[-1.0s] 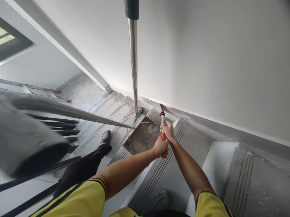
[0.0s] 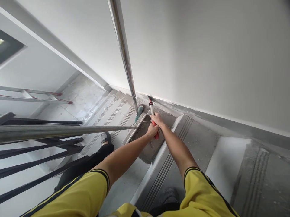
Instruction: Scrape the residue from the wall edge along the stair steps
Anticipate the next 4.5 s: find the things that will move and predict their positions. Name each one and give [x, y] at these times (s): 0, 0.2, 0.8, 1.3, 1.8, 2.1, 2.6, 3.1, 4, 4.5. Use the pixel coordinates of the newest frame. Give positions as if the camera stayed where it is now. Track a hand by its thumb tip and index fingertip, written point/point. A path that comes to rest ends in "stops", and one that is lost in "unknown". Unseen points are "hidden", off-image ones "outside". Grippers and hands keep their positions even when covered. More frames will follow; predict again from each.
scraper with red handle and metal shaft: [153, 117] [165, 131] [174, 137] [178, 141] [178, 140] [171, 134] [167, 129] [161, 124] [212, 165] [206, 155]
left hand: [161, 128]/[159, 127] [172, 143]/[167, 141] [181, 156]/[176, 151] [184, 158]/[178, 152] [184, 158]/[179, 151] [181, 153]/[175, 147] [177, 146]/[172, 142] [171, 137]/[168, 135] unknown
right hand: [152, 118]/[152, 118] [162, 128]/[163, 129] [171, 136]/[172, 138] [174, 137]/[174, 139] [173, 136]/[174, 138] [170, 133]/[170, 134] [167, 129]/[167, 131] [160, 123]/[161, 124] [206, 158]/[202, 151] [204, 153]/[199, 147]

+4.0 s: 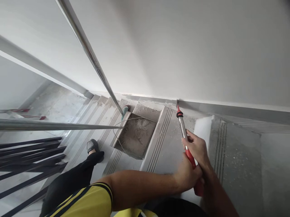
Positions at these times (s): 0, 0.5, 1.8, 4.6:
scraper with red handle and metal shaft: [186, 141] [181, 134] [176, 132] [176, 132]
right hand: [180, 137]/[178, 132] [178, 133]/[175, 129] [174, 132]/[172, 125] [169, 121]/[170, 124]

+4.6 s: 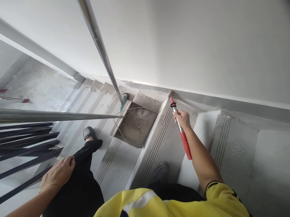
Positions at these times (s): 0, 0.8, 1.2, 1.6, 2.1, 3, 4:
scraper with red handle and metal shaft: [180, 125] [174, 123] [159, 117] [152, 116] [157, 117] [155, 128] [163, 118]
left hand: [71, 161]/[72, 161] [73, 158]/[74, 159] [73, 159]/[74, 159] [73, 158]/[75, 159] [73, 160]/[76, 160] [105, 151]/[104, 153] [156, 125]/[148, 127]
right hand: [173, 113]/[174, 117] [167, 111]/[167, 114] [153, 105]/[153, 107] [147, 109]/[147, 108] [152, 107]/[152, 104] [154, 115]/[156, 116] [173, 110]/[176, 111]

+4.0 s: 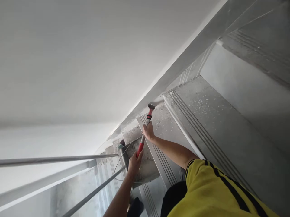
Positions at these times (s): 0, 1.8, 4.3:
scraper with red handle and metal shaft: [143, 137] [154, 133] [193, 101]
left hand: [142, 149]/[140, 156] [146, 149]/[152, 157] [199, 120]/[193, 126]
right hand: [144, 124]/[147, 123] [157, 110]/[160, 109] [188, 85]/[191, 82]

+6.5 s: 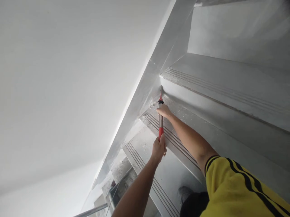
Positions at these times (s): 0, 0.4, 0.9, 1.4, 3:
scraper with red handle and metal shaft: [161, 123] [161, 122] [154, 137] [152, 128] [148, 150]
left hand: [163, 137]/[163, 145] [164, 135]/[164, 143] [158, 148]/[159, 156] [155, 146]/[156, 154] [153, 168]/[156, 179]
right hand: [156, 113]/[157, 111] [157, 111]/[157, 110] [148, 121]/[150, 119] [148, 116]/[149, 115] [141, 133]/[144, 130]

